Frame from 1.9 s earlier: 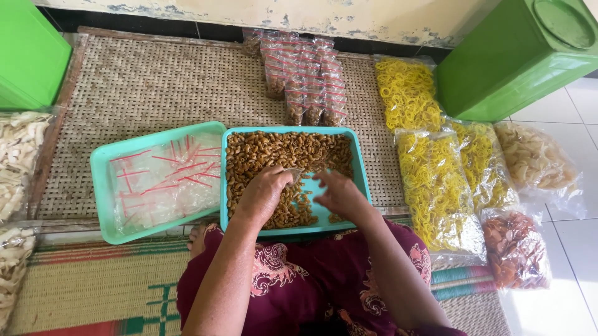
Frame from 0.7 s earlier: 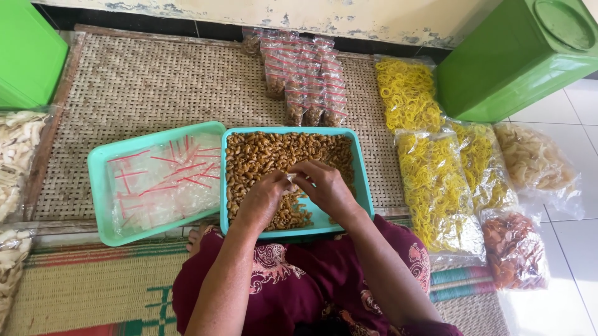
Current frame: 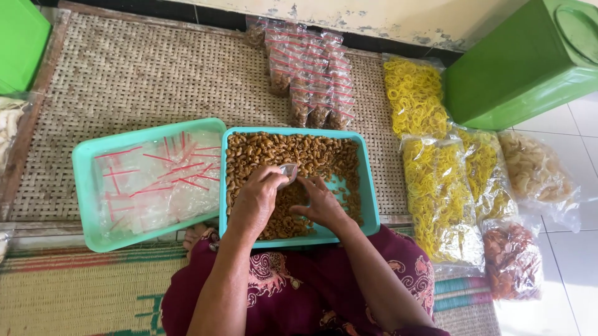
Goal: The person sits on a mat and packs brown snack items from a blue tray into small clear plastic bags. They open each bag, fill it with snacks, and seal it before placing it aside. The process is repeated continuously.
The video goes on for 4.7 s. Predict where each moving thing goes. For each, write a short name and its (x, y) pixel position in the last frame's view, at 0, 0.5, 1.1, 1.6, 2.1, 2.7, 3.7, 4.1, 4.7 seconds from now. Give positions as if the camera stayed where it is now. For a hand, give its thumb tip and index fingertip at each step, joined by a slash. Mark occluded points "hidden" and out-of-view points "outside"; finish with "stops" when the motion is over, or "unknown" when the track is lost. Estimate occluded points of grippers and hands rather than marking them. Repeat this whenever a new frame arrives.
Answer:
small clear plastic zip bag: (287, 175) (289, 178) (292, 184) (294, 182) (294, 183) (294, 190) (294, 181) (295, 181) (299, 177)
left hand: (275, 185)/(286, 183) (278, 187)/(288, 186) (283, 194)/(293, 193) (282, 192)/(291, 192) (282, 192)/(291, 193) (285, 197)/(294, 199) (283, 193)/(292, 191) (283, 193)/(293, 192) (289, 188)/(296, 186)
right hand: (289, 213)/(298, 179) (293, 211)/(292, 204) (293, 183)/(289, 171) (308, 230)/(313, 199) (293, 222)/(293, 207) (302, 189)/(298, 185) (309, 182)/(322, 153) (307, 176)/(306, 169) (315, 174)/(319, 155)

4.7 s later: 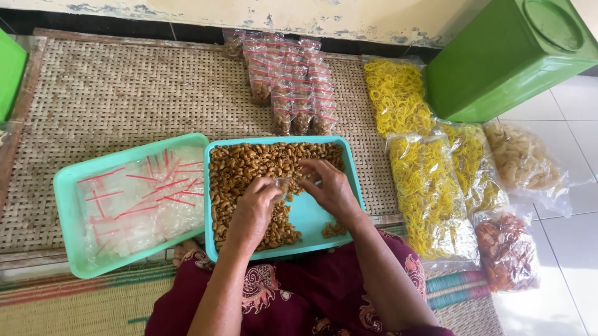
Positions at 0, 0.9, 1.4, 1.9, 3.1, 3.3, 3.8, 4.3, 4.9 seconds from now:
small clear plastic zip bag: (282, 187) (277, 183) (279, 185) (276, 180) stops
left hand: (274, 199)/(280, 197) (267, 193)/(275, 192) (272, 197)/(280, 197) (267, 190)/(274, 189) (264, 190)/(272, 189) (262, 188)/(269, 186) (261, 187)/(268, 185) (267, 192)/(273, 192) (264, 190)/(271, 190)
right hand: (298, 183)/(300, 163) (284, 188)/(286, 178) (281, 182)/(276, 172) (292, 201)/(297, 174) (295, 201)/(300, 171) (288, 211)/(298, 181) (277, 185)/(280, 175) (276, 175)/(270, 167) (281, 200)/(287, 175)

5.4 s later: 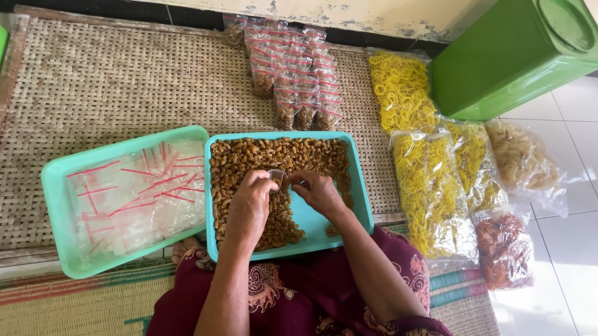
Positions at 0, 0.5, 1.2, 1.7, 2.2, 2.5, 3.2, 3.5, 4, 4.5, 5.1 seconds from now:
small clear plastic zip bag: (276, 179) (270, 190) (267, 183) (269, 185) stops
left hand: (267, 190)/(274, 190) (268, 198)/(273, 199) (259, 192)/(266, 193) (258, 194)/(266, 193) (260, 198)/(267, 198) (259, 199)/(266, 198) (256, 196)/(263, 197) (261, 198)/(269, 198) (256, 197)/(264, 196) (256, 196)/(264, 195) (260, 200)/(267, 201)
right hand: (294, 187)/(291, 177) (273, 188)/(266, 174) (284, 207)/(290, 174) (285, 194)/(282, 187) (267, 188)/(261, 177) (301, 220)/(299, 192) (283, 221)/(278, 210) (283, 195)/(281, 187) (300, 205)/(304, 181) (274, 204)/(277, 174) (284, 187)/(280, 179)

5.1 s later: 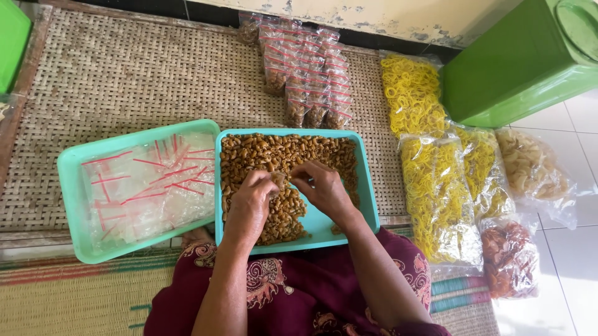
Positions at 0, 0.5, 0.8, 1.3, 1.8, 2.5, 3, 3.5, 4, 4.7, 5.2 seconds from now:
small clear plastic zip bag: (278, 181) (275, 181) (274, 183) (280, 187) (288, 195) (280, 192) (278, 195) (277, 189) stops
left hand: (269, 191)/(276, 193) (267, 190)/(273, 191) (265, 189)/(271, 193) (271, 191)/(278, 195) (284, 200)/(289, 203) (269, 197)/(276, 201) (265, 199)/(272, 203) (272, 201)/(279, 203) stops
right hand: (293, 180)/(290, 172) (303, 213)/(306, 186) (283, 226)/(288, 195) (292, 223)/(289, 215) (295, 190)/(291, 182) (285, 238)/(290, 211) (285, 233)/(283, 226) (284, 190)/(282, 182) (311, 172)/(317, 146) (297, 182)/(295, 175) (304, 183)/(302, 159)

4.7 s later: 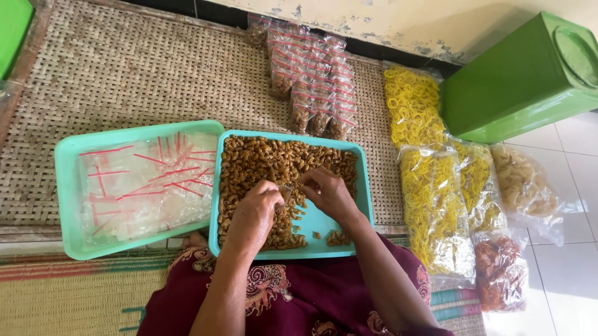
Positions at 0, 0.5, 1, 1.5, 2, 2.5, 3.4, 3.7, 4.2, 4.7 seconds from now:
right hand: (301, 188)/(299, 181) (308, 190)/(307, 165) (316, 184)/(321, 158) (302, 181)/(302, 174) (308, 199)/(312, 175) (298, 199)/(302, 171) (302, 194)/(301, 174) (311, 212)/(321, 184) (293, 188)/(290, 176) (284, 189)/(281, 181)

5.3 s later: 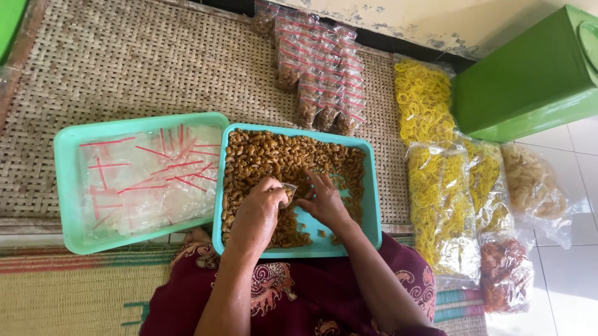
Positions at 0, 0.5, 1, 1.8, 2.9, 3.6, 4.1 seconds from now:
small clear plastic zip bag: (288, 193) (287, 193) (287, 194) (285, 191) (315, 221) (313, 216) (311, 215)
left hand: (277, 204)/(284, 207) (276, 204)/(283, 207) (276, 206)/(282, 208) (277, 202)/(283, 204) (310, 222)/(314, 219) (310, 222)/(312, 216) (309, 212)/(307, 208)
right hand: (299, 202)/(306, 170) (301, 188)/(300, 181) (309, 212)/(312, 185) (292, 194)/(292, 183) (320, 224)/(326, 222) (319, 219)/(323, 215) (319, 208)/(321, 206)

